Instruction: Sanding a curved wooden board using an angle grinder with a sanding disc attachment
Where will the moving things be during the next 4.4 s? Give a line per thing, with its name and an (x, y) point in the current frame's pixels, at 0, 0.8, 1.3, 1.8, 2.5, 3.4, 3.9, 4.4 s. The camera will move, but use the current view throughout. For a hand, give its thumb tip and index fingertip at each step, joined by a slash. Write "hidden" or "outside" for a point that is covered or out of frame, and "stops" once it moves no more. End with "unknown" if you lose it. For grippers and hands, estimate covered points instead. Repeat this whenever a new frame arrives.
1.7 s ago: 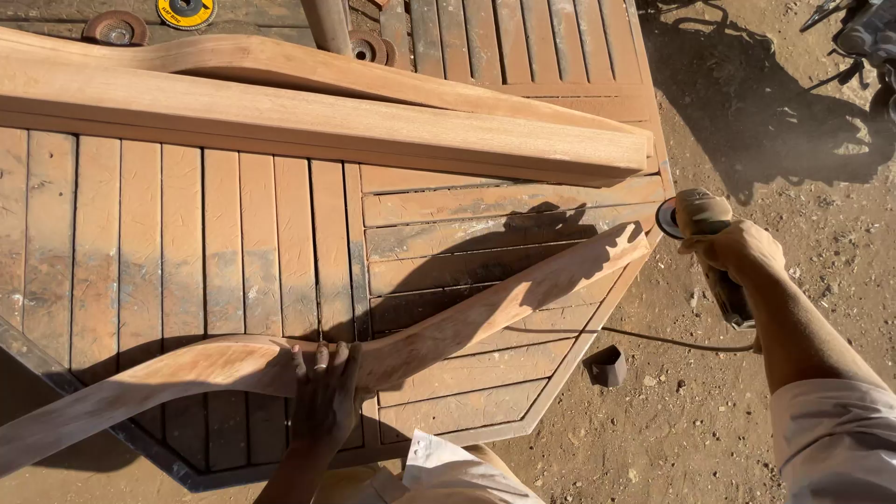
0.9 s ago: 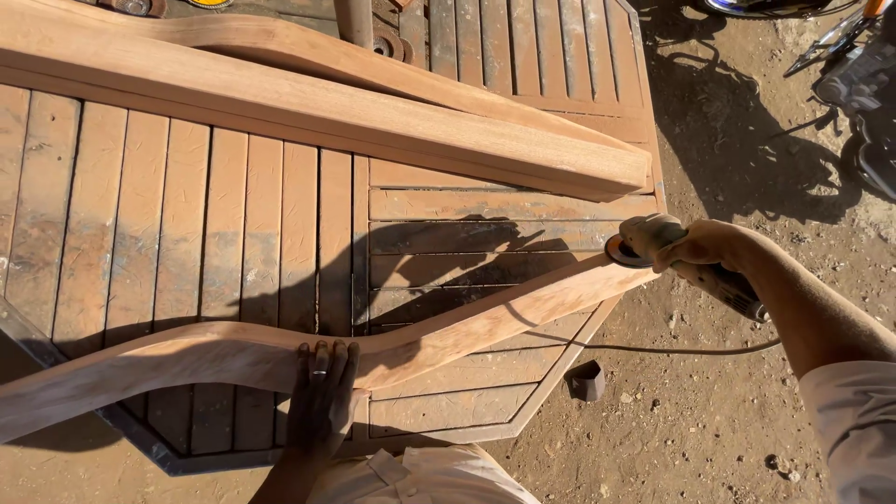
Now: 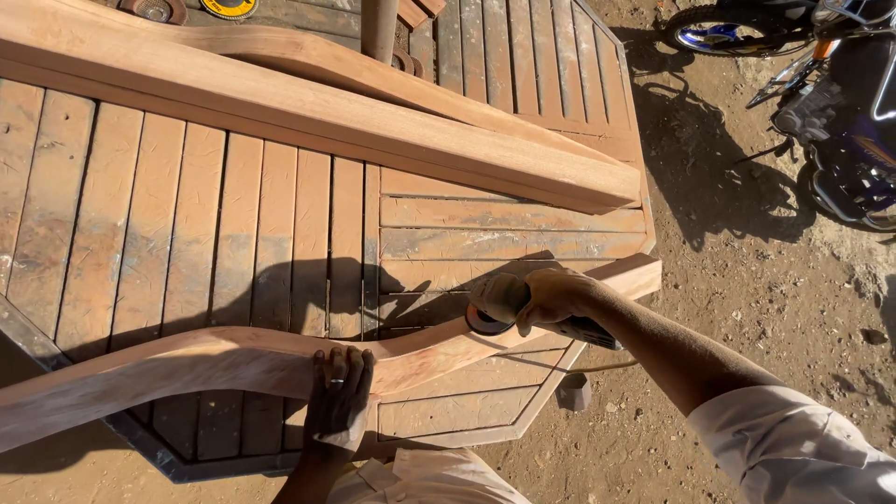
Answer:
curved wooden board: (287, 364) (284, 356) (270, 332) (246, 306) (237, 311) (260, 308) stops
angle grinder with sanding disc: (532, 308) (705, 377) (657, 423) (656, 413) (525, 353) (627, 347) (627, 351) (544, 365)
left hand: (358, 386)/(364, 350) (371, 396)/(368, 336) (357, 363)/(368, 324) (362, 290)/(351, 275) (355, 285)/(348, 264) (360, 296)/(344, 268) stops
right hand: (525, 333)/(544, 325) (676, 370)/(702, 374) (633, 416)/(643, 418) (633, 404)/(638, 398) (495, 362)/(527, 349) (597, 345)/(610, 347) (606, 348)/(613, 348) (532, 390)/(538, 362)

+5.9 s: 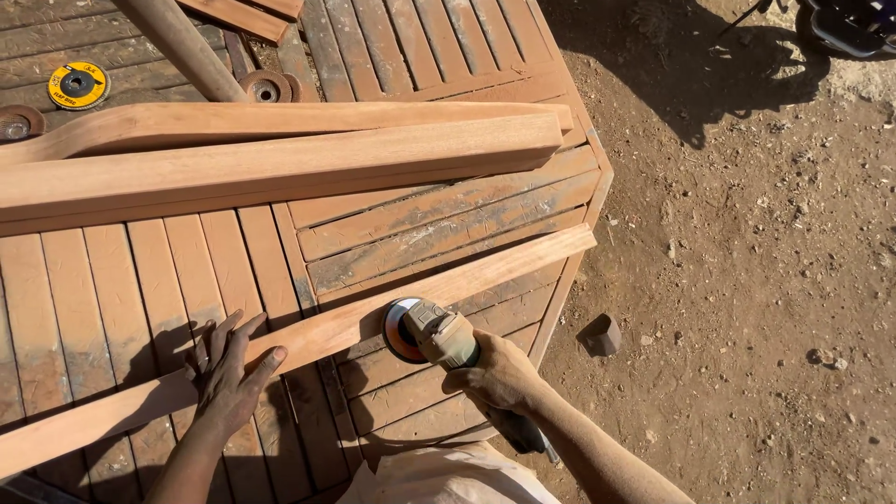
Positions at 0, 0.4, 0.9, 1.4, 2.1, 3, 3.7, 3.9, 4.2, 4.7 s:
curved wooden board: (175, 391) (169, 394) (168, 394) (171, 391) (171, 393) (172, 390) (166, 395) (163, 396) (168, 395) (157, 400)
angle grinder with sanding disc: (466, 360) (607, 297) (572, 308) (489, 340) (587, 297) (546, 310) (501, 353) (456, 379) (568, 325) (481, 351)
left hand: (280, 351)/(265, 315) (281, 351)/(272, 318) (281, 353)/(273, 321) (280, 354)/(274, 323) (279, 354)/(273, 326) (278, 352)/(272, 324) (277, 352)/(270, 322) (276, 353)/(268, 322) (281, 348)/(268, 319) (259, 360)/(242, 329)
right hand: (448, 389)/(459, 359) (583, 303)/(597, 297) (554, 321)/(569, 310) (485, 373)/(500, 339) (566, 308)/(584, 299) (531, 331)/(550, 309) (485, 377)/(499, 350) (438, 413)/(453, 374) (543, 330)/(564, 324) (450, 370)/(485, 349)

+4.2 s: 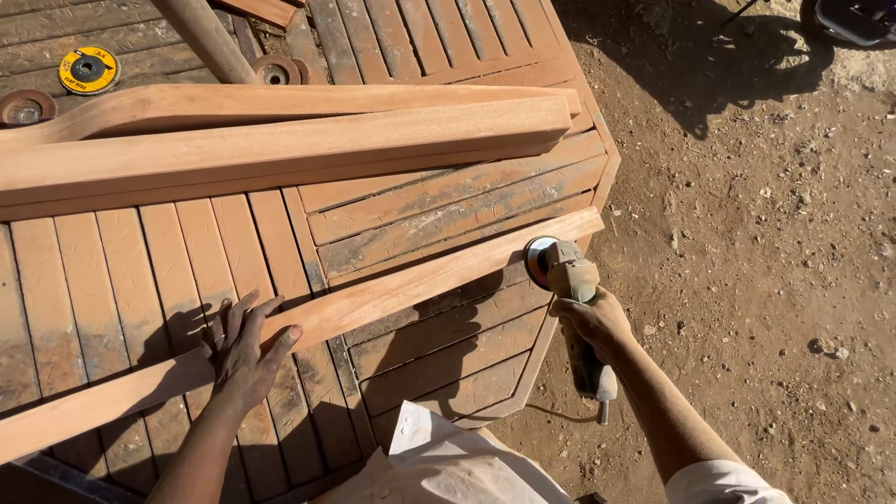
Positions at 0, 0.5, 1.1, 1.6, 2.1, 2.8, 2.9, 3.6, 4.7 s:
curved wooden board: (188, 371) (176, 377) (162, 382) (146, 387) (144, 390) (129, 397) (134, 393) (143, 391) (147, 387)
angle grinder with sanding disc: (578, 304) (493, 330) (343, 371) (324, 390) (121, 423) (275, 378) (286, 369) (252, 381) (322, 407)
left hand: (297, 327)/(282, 300) (275, 340)/(256, 310) (215, 405)/(203, 359) (22, 476)/outside outside outside outside outside (125, 458)/(94, 405)
right hand: (554, 309)/(574, 304) (463, 347)/(496, 328) (315, 413)/(363, 367) (286, 420)/(348, 386) (115, 469)/(152, 409) (258, 416)/(304, 383) (265, 402)/(315, 373) (240, 423)/(281, 386) (294, 442)/(333, 402)

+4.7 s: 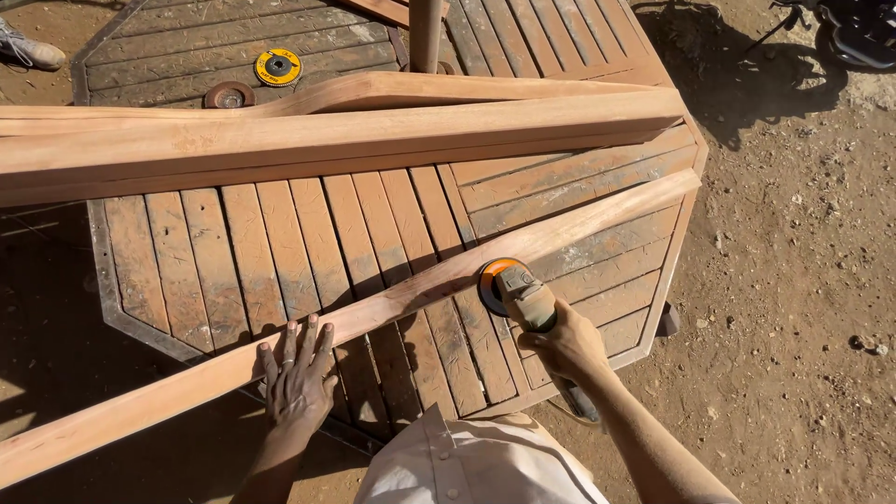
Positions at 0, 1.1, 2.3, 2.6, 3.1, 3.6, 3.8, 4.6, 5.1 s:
curved wooden board: (357, 318) (362, 316) (377, 310) (380, 307) (381, 307) (382, 307) (385, 307) (367, 314) (416, 294)
angle grinder with sanding disc: (538, 318) (586, 279) (513, 309) (597, 280) (539, 306) (608, 266) (617, 262) (627, 263) (663, 248)
left hand: (333, 380)/(329, 325) (398, 376)/(391, 310) (393, 378)/(385, 342) (397, 375)/(390, 309) (391, 380)/(391, 310) (394, 378)/(392, 310) (395, 381)/(394, 311) (426, 358)/(396, 306) (498, 286)/(474, 252)
right hand: (523, 343)/(539, 318) (563, 297)/(589, 284) (519, 339)/(535, 307) (579, 297)/(605, 286) (536, 337)/(561, 311) (589, 281)/(613, 275) (593, 276)/(613, 269) (600, 265)/(617, 263) (640, 249)/(665, 249)

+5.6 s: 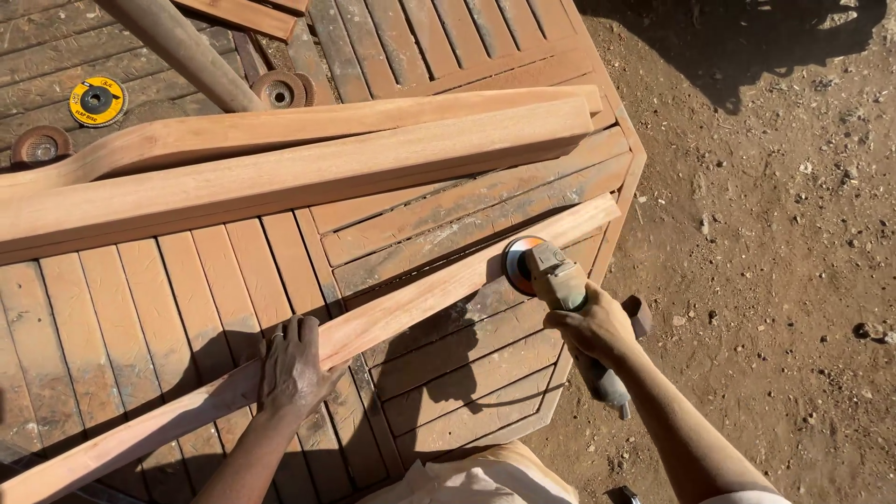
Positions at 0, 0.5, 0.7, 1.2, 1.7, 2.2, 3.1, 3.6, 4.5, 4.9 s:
curved wooden board: (245, 385) (247, 387) (247, 385) (246, 386) (243, 385) (240, 382) (220, 384) (219, 384) (227, 386) (242, 393)
angle grinder with sanding disc: (570, 304) (587, 285) (641, 257) (643, 256) (513, 353) (619, 278) (502, 330) (545, 327) (661, 272) (555, 316)
left hand: (348, 365)/(315, 327) (349, 365)/(317, 326) (352, 363)/(316, 322) (349, 363)/(315, 327) (345, 362)/(312, 325) (337, 356)/(318, 314) (332, 347)/(312, 304) (330, 345)/(312, 303) (335, 356)/(314, 312) (348, 373)/(320, 339)
right hand: (547, 324)/(565, 304) (562, 296)/(577, 287) (614, 257)/(628, 257) (619, 255)/(633, 253) (503, 385)/(515, 346) (579, 271)/(600, 274) (488, 356)/(509, 327) (516, 344)/(547, 322) (623, 265)/(653, 272) (525, 336)/(561, 317)

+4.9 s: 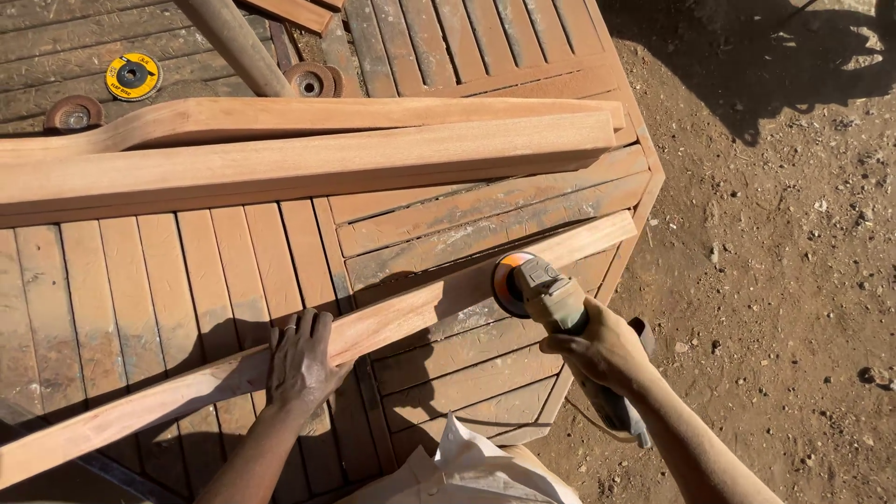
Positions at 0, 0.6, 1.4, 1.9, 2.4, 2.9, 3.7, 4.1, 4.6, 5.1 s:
curved wooden board: (245, 372) (273, 388) (337, 340) (310, 354) (290, 364) (351, 333) (316, 351) (312, 351) (310, 356) (297, 361)
angle grinder with sanding disc: (567, 322) (567, 305) (673, 363) (615, 395) (406, 436) outside outside (204, 480) outside (266, 475)
left hand: (352, 364)/(327, 327) (362, 405)/(344, 358) (463, 322)/(442, 270) (368, 381)/(343, 336) outside outside outside outside outside outside
right hand: (536, 339)/(572, 324) (554, 335)/(573, 306) (651, 347)/(652, 353) (602, 385)/(601, 378) (381, 454)/(404, 433) outside outside/(157, 503) outside/(228, 482) outside (233, 488)/(285, 472)

